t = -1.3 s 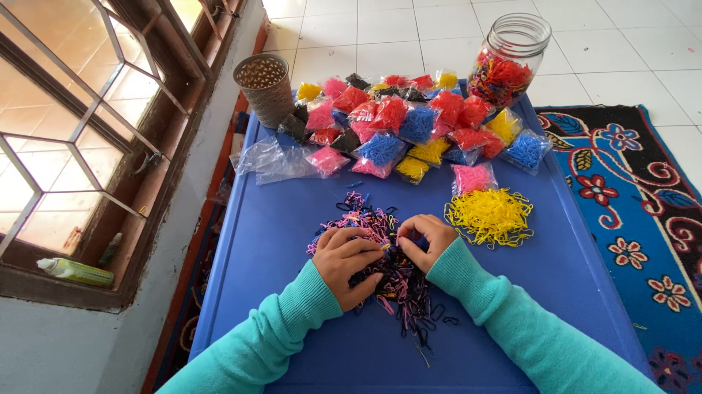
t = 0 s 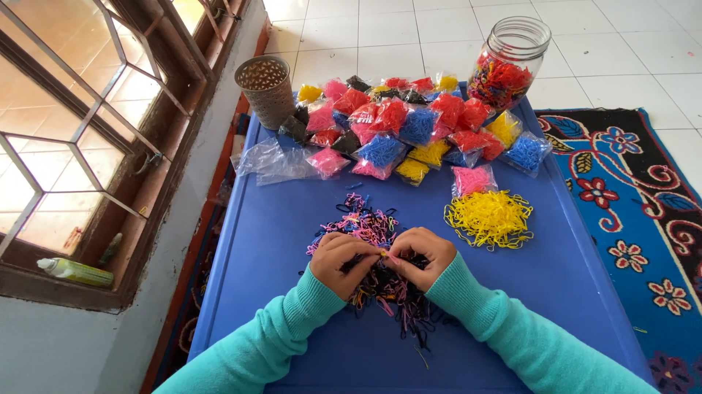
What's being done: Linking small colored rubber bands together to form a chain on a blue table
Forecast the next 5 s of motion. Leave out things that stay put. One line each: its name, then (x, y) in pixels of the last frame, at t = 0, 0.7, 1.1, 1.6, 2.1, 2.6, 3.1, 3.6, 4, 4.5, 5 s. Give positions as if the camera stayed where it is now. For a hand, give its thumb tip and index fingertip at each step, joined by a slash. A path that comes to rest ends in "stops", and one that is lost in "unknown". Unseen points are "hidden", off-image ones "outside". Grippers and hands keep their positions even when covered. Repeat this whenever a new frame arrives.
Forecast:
small yellow rubber band: (383, 254) (386, 252) (386, 252) (386, 250) (392, 246) (431, 226) (465, 208) (496, 192) hidden hidden hidden
left hand: (376, 255)/(380, 250) (375, 256)/(377, 253) (374, 254)/(377, 250) (375, 255)/(378, 248) (375, 255)/(379, 244) (380, 264)/(372, 257) (381, 269)/(384, 256) (355, 238)/(355, 231) (324, 221)/(323, 202) (356, 245)/(358, 234) (357, 246)/(358, 224)
right hand: (386, 257)/(391, 261) (395, 243)/(386, 236) (401, 249)/(397, 249) (395, 251)/(398, 251) (399, 248)/(395, 242) (386, 267)/(378, 253) (422, 231)/(417, 226) (500, 195)/(497, 187) (496, 187)/(495, 181) (390, 285)/(379, 260) (382, 281)/(374, 256)

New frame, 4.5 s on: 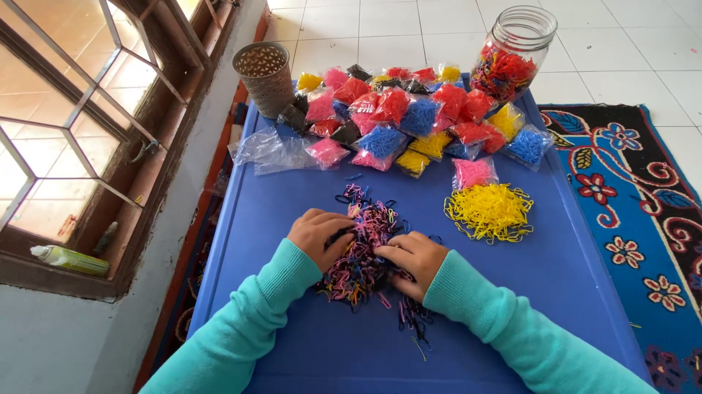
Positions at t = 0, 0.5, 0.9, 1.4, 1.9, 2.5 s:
left hand: (354, 236)/(357, 226) (356, 237)/(357, 215) (373, 275)/(373, 254) (326, 227)/(336, 230) (366, 249)/(374, 217) (355, 239)/(363, 234)
right hand: (388, 277)/(378, 252) (380, 272)/(373, 247) (418, 297)/(416, 261) (394, 276)/(385, 271) (381, 293)/(370, 262) (391, 271)/(382, 246)

